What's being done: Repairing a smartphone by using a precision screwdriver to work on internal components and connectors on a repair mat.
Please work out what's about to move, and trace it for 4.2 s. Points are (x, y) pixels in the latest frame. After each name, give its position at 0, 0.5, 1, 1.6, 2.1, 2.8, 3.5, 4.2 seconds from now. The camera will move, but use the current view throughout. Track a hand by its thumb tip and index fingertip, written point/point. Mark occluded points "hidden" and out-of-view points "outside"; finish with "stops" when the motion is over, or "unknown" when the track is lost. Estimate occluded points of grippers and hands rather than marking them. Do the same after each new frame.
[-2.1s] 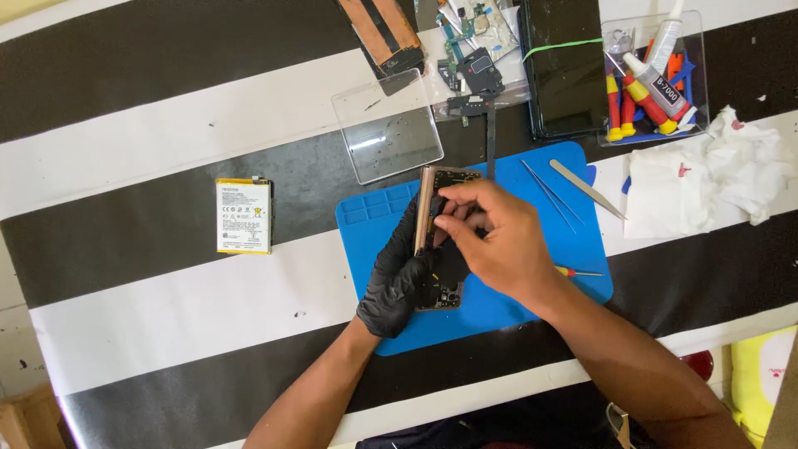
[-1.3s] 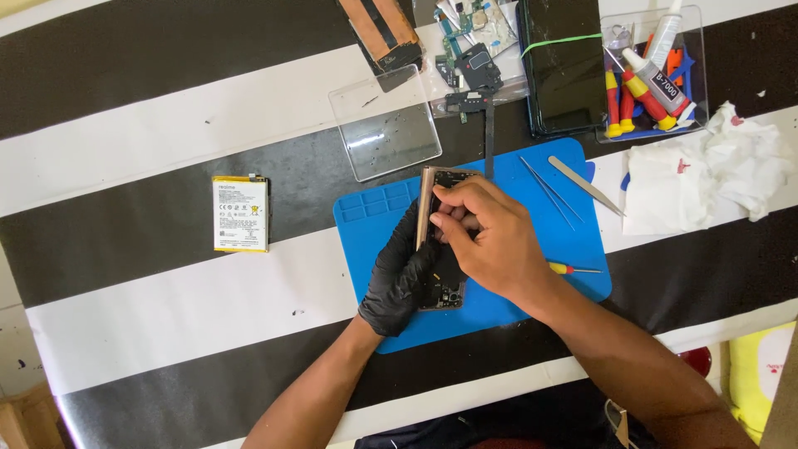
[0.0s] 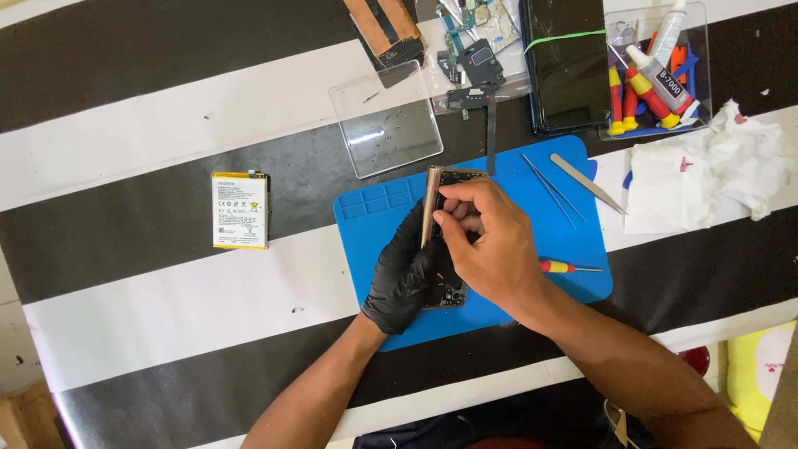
opened rose-gold smartphone: (448, 238) (448, 239) (448, 244) (456, 251) stops
left hand: (434, 242)/(422, 190) (436, 243)/(422, 192) (437, 241)/(421, 189) (439, 231)/(440, 214) (442, 238)/(439, 214) (445, 228)/(438, 209) (455, 233)/(443, 205) (453, 229)/(444, 207)
right hand: (443, 213)/(443, 191) (438, 211)/(439, 199) (431, 215)/(434, 208) (448, 221)/(468, 157) (448, 220)/(440, 183) stops

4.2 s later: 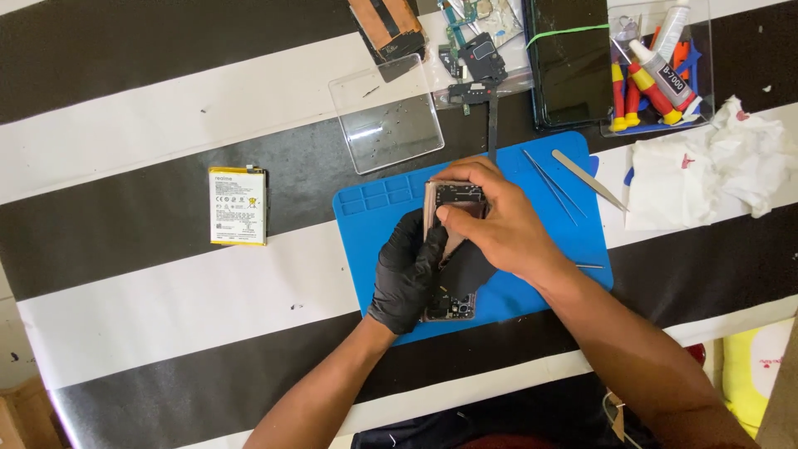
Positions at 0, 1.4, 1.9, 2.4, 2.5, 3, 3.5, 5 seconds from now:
opened rose-gold smartphone: (454, 251) (457, 245) (460, 245) (458, 245) (459, 245) (454, 239) (445, 230) (447, 237)
left hand: (453, 225)/(443, 203) (449, 237)/(432, 197) (463, 242)/(440, 196) (464, 240)/(442, 191) (466, 242)/(442, 193) (456, 239)/(430, 192) (439, 233)/(426, 190) (452, 230)/(419, 185)
right hand: (442, 211)/(434, 180) (446, 209)/(442, 176) (441, 221)/(441, 175) (440, 217)/(443, 169) (442, 227)/(444, 166) (458, 212)/(472, 206) (435, 224)/(447, 228) (429, 220)/(428, 200)

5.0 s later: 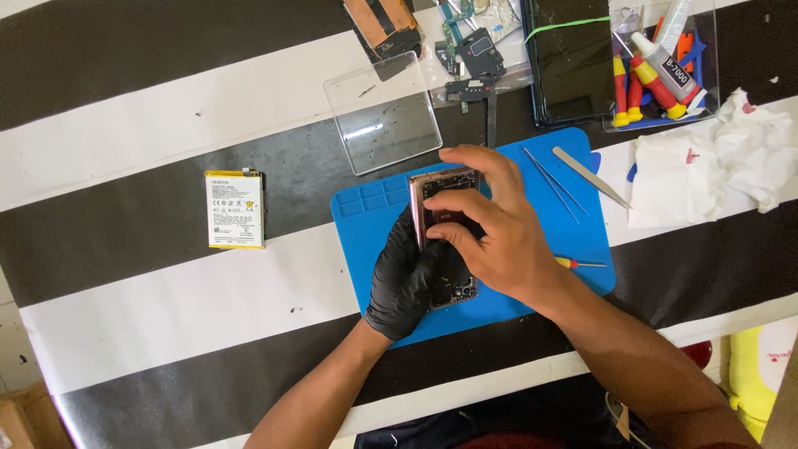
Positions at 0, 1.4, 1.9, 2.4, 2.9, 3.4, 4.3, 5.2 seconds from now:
left hand: (451, 231)/(418, 186) (445, 235)/(417, 193) (450, 229)/(422, 192) (445, 234)/(425, 197) (444, 236)/(422, 197) (438, 221)/(428, 195) (443, 237)/(434, 206) (434, 239)/(417, 200)
right hand: (428, 221)/(427, 201) (437, 207)/(432, 209) (438, 208)/(427, 204) (449, 214)/(457, 161) (439, 220)/(448, 189) (523, 150)/(529, 140) (476, 244)/(452, 173) (467, 233)/(457, 190)

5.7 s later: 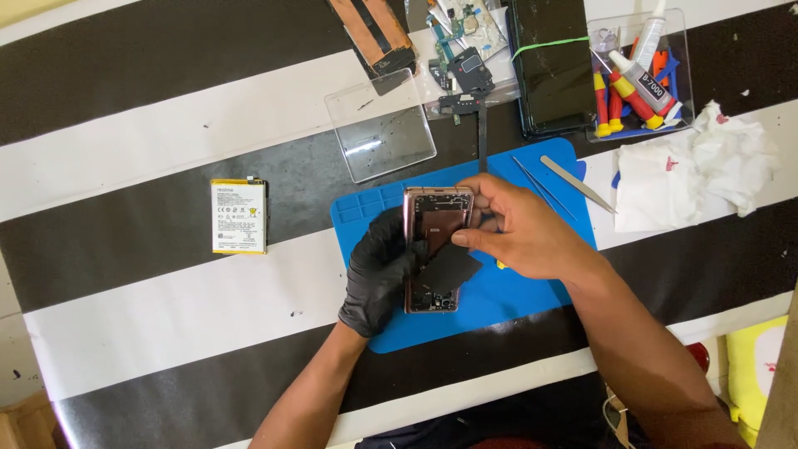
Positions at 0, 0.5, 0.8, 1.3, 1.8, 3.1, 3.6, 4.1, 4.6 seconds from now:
red and yellow precision screwdriver: (503, 264) (503, 264) (503, 264) (554, 200) (466, 189) (453, 203) (467, 200) (466, 203) (456, 209)
left hand: (425, 241)/(411, 209) (429, 233)/(411, 200) (421, 229)/(413, 197) (419, 228)/(404, 189) (423, 222)/(413, 193) (412, 214)/(411, 199) (421, 217)/(415, 205) stops
right hand: (459, 236)/(448, 194) (458, 234)/(445, 194) (513, 258)/(521, 236) (564, 203)/(579, 129) (475, 192)/(502, 164) (442, 206)/(507, 184) (456, 207)/(527, 175) (454, 206)/(527, 183) (438, 212)/(508, 197)

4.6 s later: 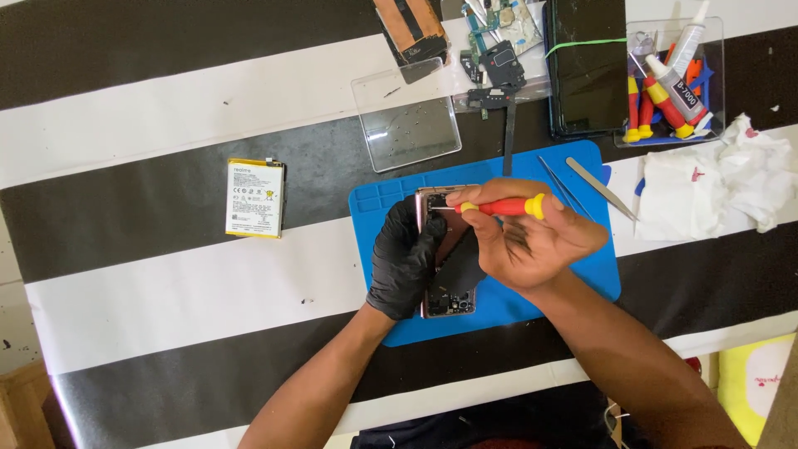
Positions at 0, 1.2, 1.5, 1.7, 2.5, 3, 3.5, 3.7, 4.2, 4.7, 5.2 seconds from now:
red and yellow precision screwdriver: (494, 207) (460, 205) (460, 198) (461, 196) (479, 188) (463, 213) (510, 163) (557, 147) (574, 170) (618, 206) (548, 216)
left hand: (441, 217)/(432, 200) (443, 214)/(436, 198) (443, 214)/(436, 200) (444, 212)/(440, 201) (453, 215)/(441, 199) (457, 208)/(447, 191) (444, 216)/(445, 195) (442, 216)/(441, 196) stops
right hand: (468, 209)/(554, 198) (447, 213)/(476, 191) (445, 224)/(480, 180) (465, 204)/(478, 185) (462, 199)/(522, 175) (459, 215)/(483, 205) (490, 170)/(560, 131) (547, 145)/(609, 94) (543, 175)/(571, 108) (576, 219)/(579, 151) (646, 114)/(646, 111)

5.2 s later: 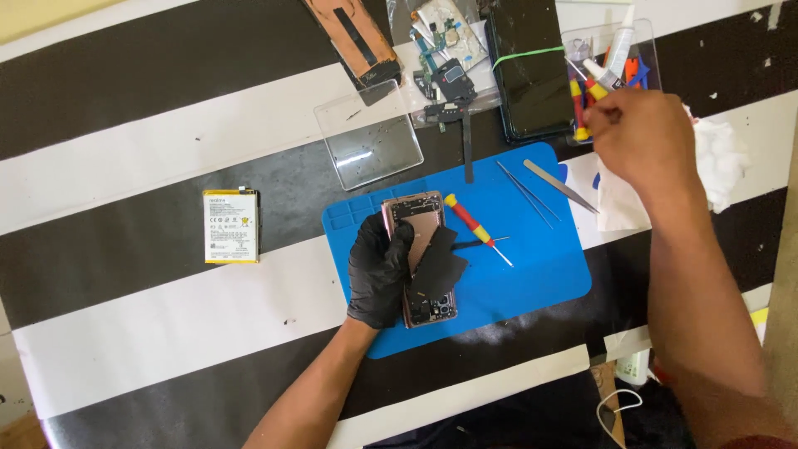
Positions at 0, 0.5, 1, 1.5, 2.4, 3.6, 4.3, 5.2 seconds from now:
red and yellow precision screwdriver: (577, 105) (603, 92) (606, 105) (592, 116) (576, 100) stops
red and yellow precision screwdriver: (591, 111) (591, 111) (591, 111) (591, 111) (591, 111) (659, 68) (547, 182) (446, 211)
left hand: (407, 227)/(405, 210) (407, 227)/(405, 211) (408, 227)/(406, 212) (407, 227)/(405, 211) (393, 224)/(395, 207) (398, 226)/(401, 208) (406, 227)/(403, 211) (423, 220)/(407, 205)
right hand: (591, 112)/(592, 110) (613, 118)/(621, 112) (610, 143)/(621, 137) (590, 153)/(604, 141) (550, 179)/(553, 174) (666, 101)/(676, 86) (575, 179)/(583, 157) (457, 217)/(477, 186)

